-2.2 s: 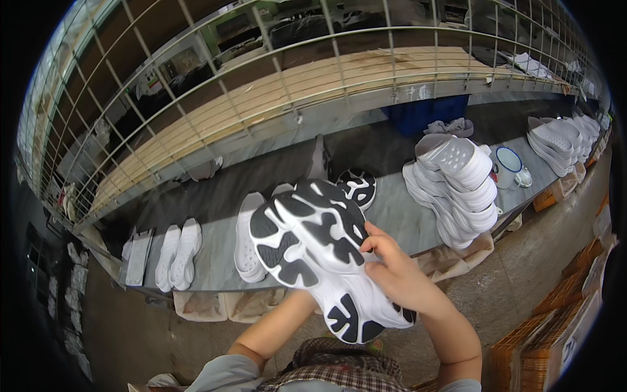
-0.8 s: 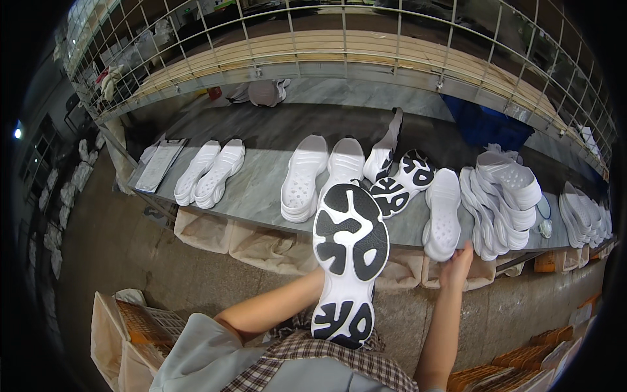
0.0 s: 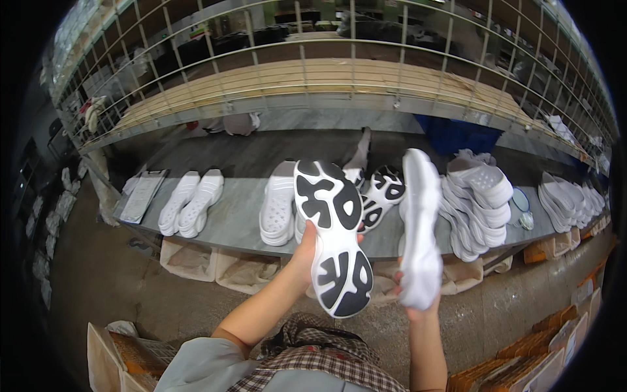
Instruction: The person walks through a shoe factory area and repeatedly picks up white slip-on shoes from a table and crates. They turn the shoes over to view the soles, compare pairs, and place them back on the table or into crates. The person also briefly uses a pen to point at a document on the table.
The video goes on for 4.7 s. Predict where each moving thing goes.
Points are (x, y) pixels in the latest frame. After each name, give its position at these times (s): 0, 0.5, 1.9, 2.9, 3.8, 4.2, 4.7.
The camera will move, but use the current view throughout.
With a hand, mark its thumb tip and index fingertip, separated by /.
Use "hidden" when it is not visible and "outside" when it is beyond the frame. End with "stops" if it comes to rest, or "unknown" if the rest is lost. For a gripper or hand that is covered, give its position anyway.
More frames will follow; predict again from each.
white shoe sole with black tread: (333, 238) (317, 232) (387, 207) (332, 186) (275, 211) (285, 227) (280, 253)
white shoe sole with black tread: (420, 230) (431, 217) (438, 211) (448, 196) (350, 218) (369, 240) (383, 258)
left hand: (303, 217)/(349, 216) (280, 231)/(342, 212) (359, 249)/(358, 227) (301, 219)/(312, 201) (258, 266)/(258, 236) (276, 310)/(266, 263) (284, 348)/(267, 295)
right hand: (437, 271)/(419, 250) (450, 238)/(428, 227) (401, 253)/(403, 239) (472, 210)/(469, 205) (348, 237)/(328, 240) (370, 263)/(338, 278) (375, 285)/(348, 308)

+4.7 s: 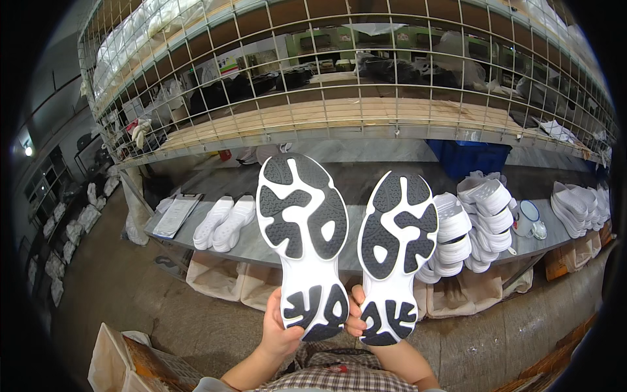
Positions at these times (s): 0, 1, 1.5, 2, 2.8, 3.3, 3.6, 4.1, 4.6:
white shoe sole with black tread: (306, 247) (330, 264) (452, 333) outside hidden hidden outside outside outside
white shoe sole with black tread: (394, 259) (406, 279) outside outside hidden hidden outside outside outside
left hand: (303, 328)/(292, 286) (313, 342)/(310, 296) (385, 354)/(417, 335) outside outside outside outside outside outside
right hand: (386, 282)/(362, 299) (397, 307)/(374, 325) outside/(422, 391) outside unknown

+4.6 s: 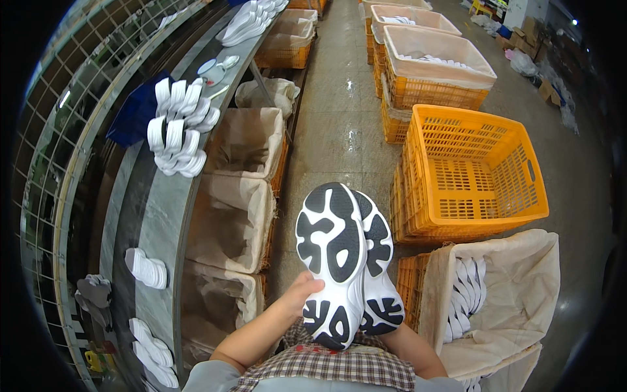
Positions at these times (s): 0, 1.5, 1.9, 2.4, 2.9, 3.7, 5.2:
white shoe sole with black tread: (331, 267) (397, 271) (368, 260) (274, 271) (242, 307) (275, 319) (210, 389)
white shoe sole with black tread: (376, 267) (416, 244) (391, 234) (296, 234) (271, 280) (320, 309) (230, 370)
white shoe sole with black tread: hidden hidden hidden (395, 257) (326, 311) (389, 311) (273, 318)
left hand: (320, 283)/(338, 269) (400, 274)/(399, 265) (368, 268)/(371, 258) (273, 286)/(281, 264) (247, 332)/(246, 303) (266, 332)/(285, 307) outside/(199, 362)
right hand: (360, 283)/(342, 290) (457, 245)/(449, 239) (410, 255)/(395, 236) (392, 244)/(376, 196) (346, 282)/(333, 224) (422, 269)/(410, 229) (229, 263)/(218, 268)

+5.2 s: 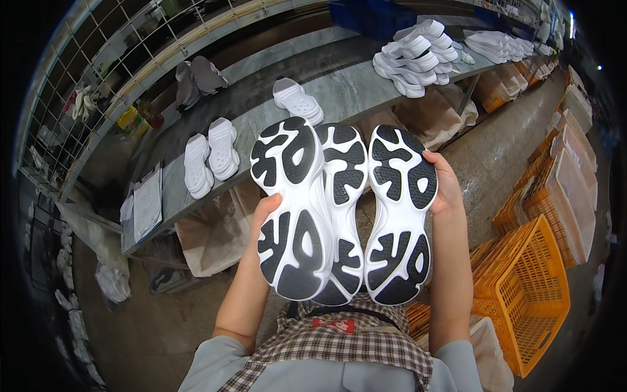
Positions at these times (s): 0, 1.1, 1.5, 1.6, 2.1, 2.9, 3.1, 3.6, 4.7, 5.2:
white shoe sole with black tread: (291, 209) (293, 217) (292, 210) (292, 209) (313, 202) (339, 192) (359, 192) (424, 239) (445, 231) (384, 144)
white shoe sole with black tread: (342, 211) (350, 204) (349, 200) (348, 199) (364, 197) (386, 194) (405, 198) (431, 251) (455, 248) (414, 141)
white shoe sole with black tread: (400, 214) (412, 209) (411, 208) (410, 209) (406, 206) (431, 220) (439, 232) (466, 350) (449, 346) hidden
left hand: (278, 194)/(310, 183) (292, 240)/(307, 181) (293, 235)/(313, 182) (293, 234)/(311, 184) unknown
right hand: (424, 153)/(411, 148) (449, 172)/(434, 136) (447, 173)/(434, 138) (447, 173)/(434, 138) (443, 172)/(431, 137) (469, 198)/(463, 166) (478, 215)/(478, 185) (488, 374)/(496, 370) (457, 346)/(459, 342) (403, 193)/(405, 169)

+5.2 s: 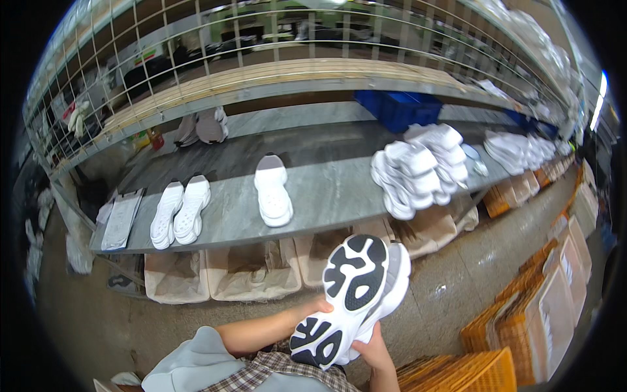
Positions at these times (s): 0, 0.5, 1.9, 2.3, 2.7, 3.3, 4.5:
white shoe sole with black tread: (340, 304) (283, 197) (407, 150) (409, 149) (409, 149) (409, 149) hidden
white shoe sole with black tread: (382, 299) (374, 209) (491, 197) (487, 212) (386, 212) (352, 187) hidden
left hand: (331, 310)/(356, 300) (266, 206)/(292, 197) (388, 144)/(389, 154) (268, 168)/(253, 168) (267, 209)/(265, 212) (327, 226)/(321, 209) (447, 285)/(439, 280)
right hand: (350, 342)/(366, 311) (407, 250)/(373, 229) (510, 220)/(491, 205) (499, 230)/(479, 224) (416, 220)/(397, 213) (375, 279)/(375, 271) (490, 287)/(487, 288)

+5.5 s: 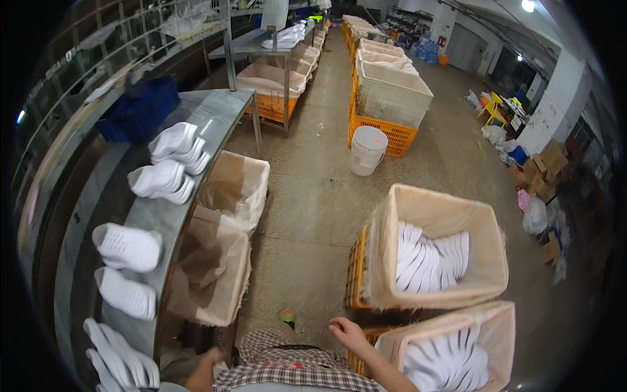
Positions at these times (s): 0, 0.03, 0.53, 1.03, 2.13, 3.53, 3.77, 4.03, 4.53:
left hand: (227, 356)/(225, 358) (230, 345)/(227, 345) (273, 196)/(270, 194) (330, 134)/(327, 135) (462, 106)/(463, 107) (440, 86)/(437, 87) (435, 83)/(433, 85) (444, 70)/(443, 71) (434, 74)/(433, 75)
right hand: (329, 333)/(330, 327) (329, 322)/(330, 318) (359, 193)/(358, 194) (393, 168)/(394, 173) (473, 164)/(472, 167) (470, 100)/(470, 101) (466, 93)/(466, 94) (466, 94)/(466, 95) (460, 79)/(460, 79)

